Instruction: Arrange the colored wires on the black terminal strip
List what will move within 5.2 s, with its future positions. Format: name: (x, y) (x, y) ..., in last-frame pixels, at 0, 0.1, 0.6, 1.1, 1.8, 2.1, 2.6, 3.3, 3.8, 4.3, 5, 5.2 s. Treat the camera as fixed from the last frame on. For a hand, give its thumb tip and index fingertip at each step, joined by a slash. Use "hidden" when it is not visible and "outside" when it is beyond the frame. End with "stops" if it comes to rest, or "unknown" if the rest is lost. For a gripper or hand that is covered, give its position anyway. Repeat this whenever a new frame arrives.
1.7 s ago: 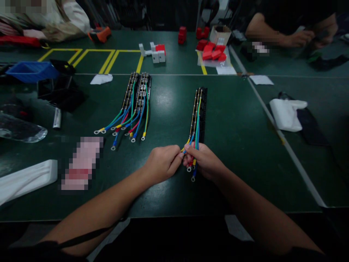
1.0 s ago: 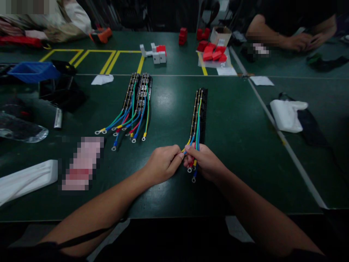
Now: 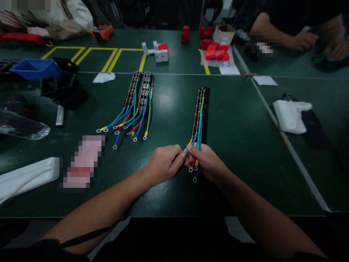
left hand: (185, 155)/(182, 160) (185, 154)/(181, 161) (184, 155)/(181, 160) (186, 162)/(186, 156) (180, 154)/(186, 151) (184, 157)/(189, 153) (182, 157)/(188, 153) (184, 155)/(187, 155) (187, 152)/(186, 155) stops

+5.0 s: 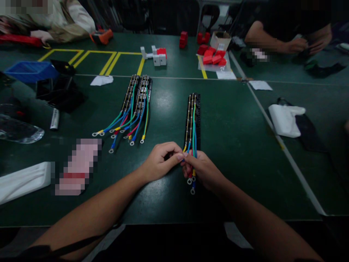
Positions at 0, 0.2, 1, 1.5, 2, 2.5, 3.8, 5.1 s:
left hand: (185, 156)/(183, 160) (185, 155)/(181, 161) (184, 153)/(179, 160) (185, 155)/(181, 160) (186, 155)/(180, 162) (186, 154)/(180, 161) (185, 167)/(180, 165) (185, 168)/(183, 167)
right hand: (182, 152)/(183, 164) (179, 154)/(182, 164) (181, 153)/(182, 163) (180, 154)/(181, 164) (180, 154)/(181, 165) (180, 153)/(181, 164) (184, 151)/(188, 162) (187, 149)/(191, 161)

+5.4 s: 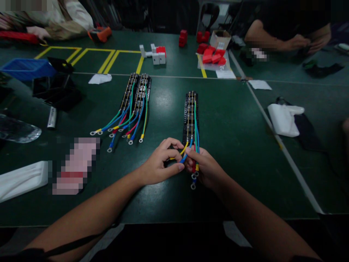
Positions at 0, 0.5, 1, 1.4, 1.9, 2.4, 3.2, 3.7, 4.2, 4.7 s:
black terminal strip with colored wires: (190, 128) (191, 128) (190, 128) (191, 128) (198, 129) stops
left hand: (183, 166)/(182, 165) (183, 165)/(183, 165) (183, 166)/(182, 167) (185, 165)/(180, 165) (183, 161)/(179, 159) stops

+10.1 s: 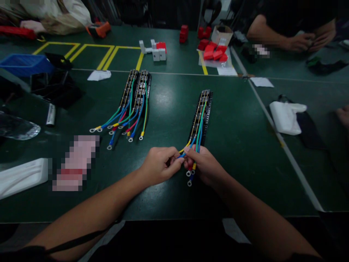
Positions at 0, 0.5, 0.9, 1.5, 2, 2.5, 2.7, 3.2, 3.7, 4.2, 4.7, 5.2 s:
left hand: (183, 160)/(178, 163) (177, 161)/(182, 155) (179, 159)/(184, 155) (184, 156)/(184, 157) (183, 155)/(185, 156) (183, 153)/(183, 156) (182, 154)/(182, 156) (185, 153)/(183, 157) (184, 152)/(184, 154) (185, 155)/(181, 159) (182, 158)/(180, 160) (182, 159)/(182, 158)
right hand: (184, 147)/(189, 161) (185, 145)/(189, 155) (183, 147)/(187, 158) (182, 148)/(187, 164) (183, 148)/(185, 159) (181, 149)/(184, 162) (183, 148)/(183, 159) (180, 150)/(184, 164) (181, 148)/(183, 161) (182, 149)/(187, 162) (184, 146)/(190, 157) (186, 145)/(191, 154)

